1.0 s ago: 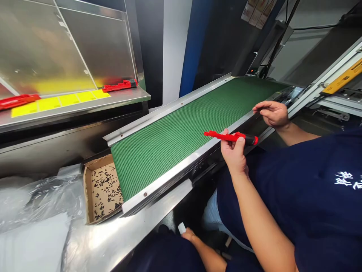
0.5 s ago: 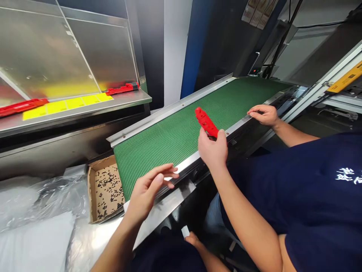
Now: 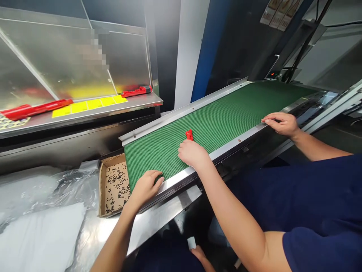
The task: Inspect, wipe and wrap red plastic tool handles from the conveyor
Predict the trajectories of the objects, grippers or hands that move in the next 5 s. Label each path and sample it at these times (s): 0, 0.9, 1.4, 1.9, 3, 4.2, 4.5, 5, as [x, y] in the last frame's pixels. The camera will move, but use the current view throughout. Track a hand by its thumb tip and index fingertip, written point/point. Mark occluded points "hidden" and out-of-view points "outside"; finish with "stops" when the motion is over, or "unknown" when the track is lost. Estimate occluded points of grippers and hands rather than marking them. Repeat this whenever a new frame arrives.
red plastic tool handle with black grip: [189, 137] [182, 144] [159, 150] [107, 206] [61, 259] outside outside [89, 261]
white sponge block: [192, 243] [183, 251] [179, 254] [141, 267] hidden [80, 246] [110, 214] outside
left hand: [162, 177]/[164, 176] [188, 141]/[182, 144] [166, 141]/[162, 147] [131, 186]/[119, 189] [77, 247]/[87, 244] [96, 256]/[115, 228] [95, 258]/[113, 231] [96, 255]/[116, 230]

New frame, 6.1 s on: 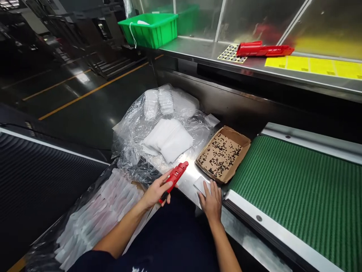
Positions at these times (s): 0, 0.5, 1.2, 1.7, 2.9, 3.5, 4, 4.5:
red plastic tool handle with black grip: [173, 180] [197, 198] [198, 194] [195, 186] [183, 184] [177, 185] [172, 183] [171, 182]
white sponge block: [202, 186] [211, 191] stops
thin white foam sleeve: hidden hidden [177, 147] [182, 147] [178, 192] [174, 180] [170, 181] [168, 179]
left hand: [173, 181]/[175, 168] [173, 174]/[174, 171] [164, 148]/[166, 148] [176, 155]/[179, 156] [177, 180]/[172, 183] [173, 186]/[172, 184] [165, 184]/[168, 176] [165, 184]/[166, 177]
right hand: [200, 192]/[202, 183] [196, 191]/[195, 185] [201, 187]/[196, 185] [193, 185]/[195, 168] [202, 194]/[202, 200] [198, 190]/[205, 198] [193, 192]/[197, 195] [195, 189]/[200, 194]

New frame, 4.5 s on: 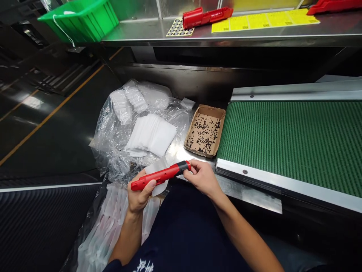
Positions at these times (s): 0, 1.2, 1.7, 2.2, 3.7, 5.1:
red plastic tool handle with black grip: [161, 175] [174, 158] [174, 160] [167, 161] [185, 165] [188, 161]
thin white foam sleeve: [157, 174] [170, 163] [170, 165] hidden [146, 183] [170, 166]
left hand: [154, 179]/[156, 173] [165, 155]/[166, 153] [167, 159]/[167, 156] unknown
right hand: [185, 172]/[191, 175] [196, 161]/[194, 166] [196, 164]/[198, 169] [193, 160]/[196, 159] [174, 171]/[174, 168] [174, 171]/[181, 166]

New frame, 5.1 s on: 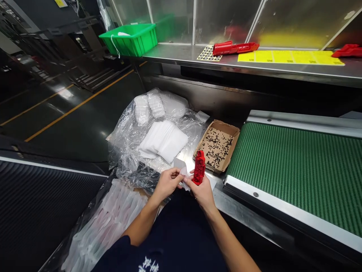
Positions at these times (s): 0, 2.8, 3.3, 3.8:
thin white foam sleeve: [181, 171] hidden hidden [183, 212]

